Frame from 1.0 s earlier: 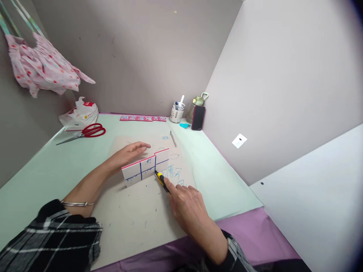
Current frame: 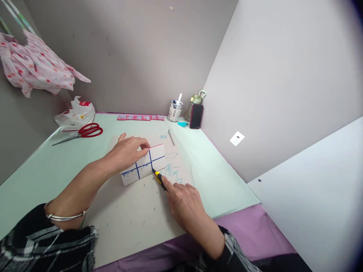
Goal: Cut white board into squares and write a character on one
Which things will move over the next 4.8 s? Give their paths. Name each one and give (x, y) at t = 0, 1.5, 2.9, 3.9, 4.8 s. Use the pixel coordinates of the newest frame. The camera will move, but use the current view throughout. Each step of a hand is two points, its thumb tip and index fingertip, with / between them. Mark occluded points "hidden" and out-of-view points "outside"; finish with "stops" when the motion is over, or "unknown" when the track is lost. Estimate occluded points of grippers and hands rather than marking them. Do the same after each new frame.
yellow and black utility knife: (159, 178) (159, 177) (159, 178) (162, 184) (167, 189)
large white board with blue grid: (143, 165) (138, 168) (133, 174) (135, 174) (132, 172)
left hand: (149, 148)/(149, 152) (141, 151)/(141, 151) (135, 151)/(133, 154) (135, 154)/(134, 152) (133, 150)/(133, 150)
right hand: (171, 193)/(163, 177) (171, 192)/(163, 177) (171, 192)/(163, 177) (176, 196)/(165, 184) (183, 204)/(170, 190)

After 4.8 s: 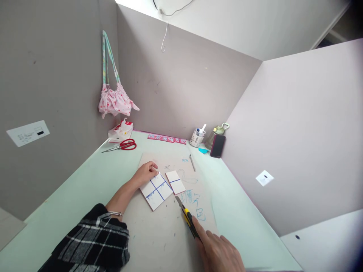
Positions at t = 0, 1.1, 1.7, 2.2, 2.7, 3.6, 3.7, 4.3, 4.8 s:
yellow and black utility knife: (188, 217) (188, 173) (190, 177) (196, 180) (194, 199) (162, 207) (161, 206) stops
large white board with blue grid: (156, 190) (150, 188) (149, 190) (149, 191) (150, 190) (149, 194) stops
right hand: (203, 240)/(191, 218) (193, 179)/(191, 176) (193, 182)/(191, 179) (193, 179)/(193, 175) (194, 200)/(190, 191) (173, 239)/(171, 208) (172, 239)/(169, 208) (166, 240)/(167, 205) (167, 237)/(168, 204)

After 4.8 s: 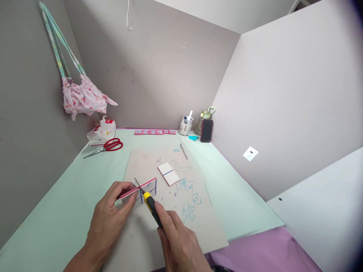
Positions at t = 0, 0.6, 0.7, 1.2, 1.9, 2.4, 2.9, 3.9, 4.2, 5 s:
left hand: (136, 191)/(134, 191) (136, 192)/(133, 192) (136, 191)/(132, 191) (143, 173)/(142, 165) (143, 174)/(144, 169) (144, 173)/(143, 171) (145, 173)/(140, 175) (144, 174)/(139, 176) (143, 174)/(141, 176) (144, 176)/(142, 175)
right hand: (164, 231)/(159, 200) (164, 235)/(157, 198) (163, 237)/(157, 199) (165, 239)/(156, 199) (164, 240)/(155, 200) (162, 238)/(152, 200) (162, 236)/(153, 200) (161, 236)/(154, 200) (162, 237)/(153, 202) (161, 234)/(156, 202)

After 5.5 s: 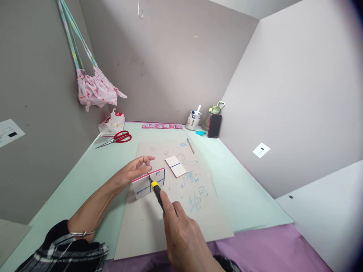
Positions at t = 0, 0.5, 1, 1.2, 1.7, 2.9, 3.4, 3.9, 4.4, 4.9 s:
left hand: (153, 166)/(149, 167) (153, 166)/(149, 168) (153, 166)/(150, 168) (153, 166)/(151, 167) (153, 167)/(150, 168) (151, 168)/(148, 172) (151, 168)/(153, 167) (151, 169)/(151, 170) (151, 169)/(150, 172) (148, 174)/(151, 168)

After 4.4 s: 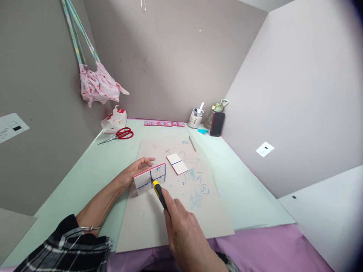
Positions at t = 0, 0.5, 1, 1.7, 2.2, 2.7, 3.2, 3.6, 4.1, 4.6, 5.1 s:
left hand: (152, 166)/(151, 168) (150, 170)/(153, 164) (150, 171)/(153, 164) (151, 173)/(152, 165) (151, 174)/(153, 164) (151, 174)/(152, 166) (150, 174)/(152, 167) (150, 175)/(152, 168) (150, 176)/(152, 169) stops

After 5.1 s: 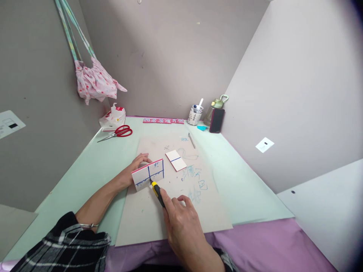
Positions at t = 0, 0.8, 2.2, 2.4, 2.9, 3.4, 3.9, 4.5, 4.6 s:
left hand: (149, 174)/(150, 165) (149, 173)/(150, 165) (150, 175)/(150, 166) (150, 174)/(150, 166) (151, 174)/(151, 167) (151, 174)/(151, 167) (146, 162)/(148, 161) (152, 161)/(152, 164) (151, 159)/(151, 162)

